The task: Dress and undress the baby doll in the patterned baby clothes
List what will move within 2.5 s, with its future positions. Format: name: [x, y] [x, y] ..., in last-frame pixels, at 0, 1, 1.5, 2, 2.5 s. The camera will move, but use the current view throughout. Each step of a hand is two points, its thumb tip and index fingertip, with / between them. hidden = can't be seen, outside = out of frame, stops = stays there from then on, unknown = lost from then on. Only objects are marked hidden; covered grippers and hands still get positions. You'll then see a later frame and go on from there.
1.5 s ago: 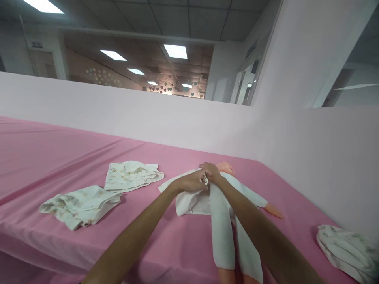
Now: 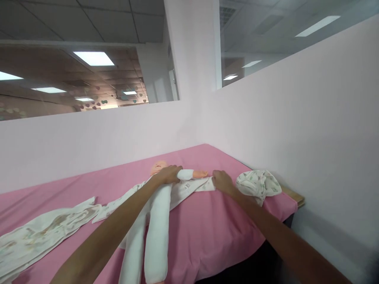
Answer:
left hand: [179, 180]/[181, 175] [177, 181]/[178, 176] [187, 184]/[187, 174] [192, 176]/[189, 175] [190, 177]/[189, 175]
right hand: [216, 177]/[214, 180] [186, 176]/[185, 174] unknown

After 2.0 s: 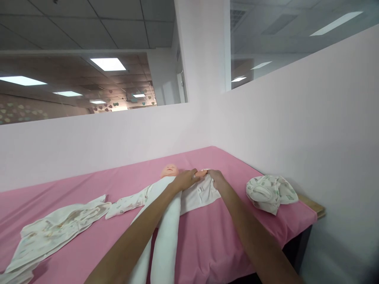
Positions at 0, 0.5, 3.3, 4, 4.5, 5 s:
baby doll: [167, 197] [162, 196] [157, 207] stops
patterned baby shirt: [190, 196] [191, 195] [162, 199] [163, 199] [166, 197] [165, 196]
left hand: [201, 178]/[198, 177] [199, 179]/[197, 178] [141, 188]/[141, 183] [159, 180]/[155, 183] [164, 178]/[162, 179] [159, 179]/[161, 180]

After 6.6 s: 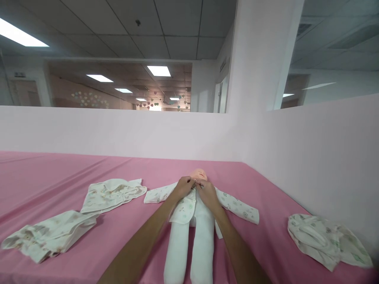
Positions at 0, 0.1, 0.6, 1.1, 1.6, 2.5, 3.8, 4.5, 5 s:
left hand: [194, 180]/[193, 186] [195, 179]/[193, 185] [195, 180]/[195, 183] [192, 193]/[192, 195] [189, 191]/[193, 190] [195, 188]/[193, 193] [195, 190]/[194, 192] [188, 205]/[190, 207] [195, 199]/[195, 203]
right hand: [197, 183]/[192, 186] [197, 183]/[192, 184] [198, 184]/[197, 180] [205, 194]/[203, 195] [205, 193]/[203, 186] [201, 188]/[197, 189] [205, 198]/[202, 196] [205, 203]/[202, 200] [202, 197]/[200, 197]

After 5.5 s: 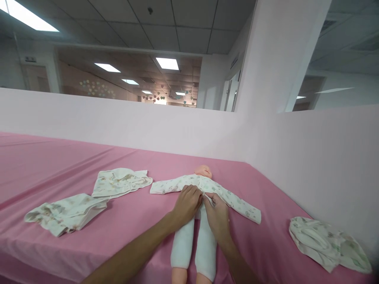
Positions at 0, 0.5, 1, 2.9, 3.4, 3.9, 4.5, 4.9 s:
baby doll: [201, 203] [201, 203] [201, 203] [201, 203] [199, 205] [204, 198] [219, 203] [219, 203]
patterned baby shirt: [201, 190] [201, 190] [195, 190] [210, 199] [213, 222] [222, 205] [237, 204] [237, 204]
patterned baby pants: [327, 243] [327, 243] [327, 243] [327, 243] [327, 243] [327, 243] [340, 249] [305, 220]
right hand: [206, 195]/[202, 196] [205, 194]/[203, 192] [204, 196]/[201, 195] [219, 227]/[224, 239] unknown

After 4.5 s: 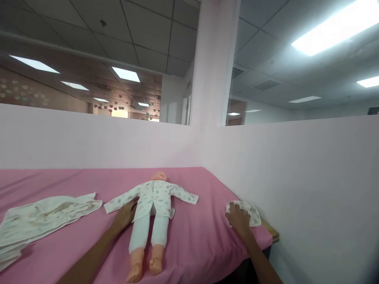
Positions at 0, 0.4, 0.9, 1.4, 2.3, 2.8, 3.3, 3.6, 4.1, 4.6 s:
patterned baby pants: [245, 213] [220, 199] [163, 227] [172, 223] [92, 267] [135, 218] [142, 229] [151, 251] [142, 232] [151, 201]
left hand: [140, 203]/[143, 199] [144, 192]/[144, 187] [164, 201]/[168, 200] [171, 214]/[168, 187] [145, 171]/[154, 165] [107, 153]/[116, 149] [126, 171]/[136, 156] [160, 195]/[163, 168] [142, 168]/[151, 157] [122, 155]/[123, 155]
right hand: [229, 211]/[229, 204] [227, 193]/[225, 187] [184, 213]/[186, 193] [182, 184]/[178, 183] [149, 203]/[149, 203] [177, 175]/[179, 176] [180, 156]/[170, 158] [160, 169]/[153, 166] [178, 176]/[174, 177] [195, 160]/[195, 161]

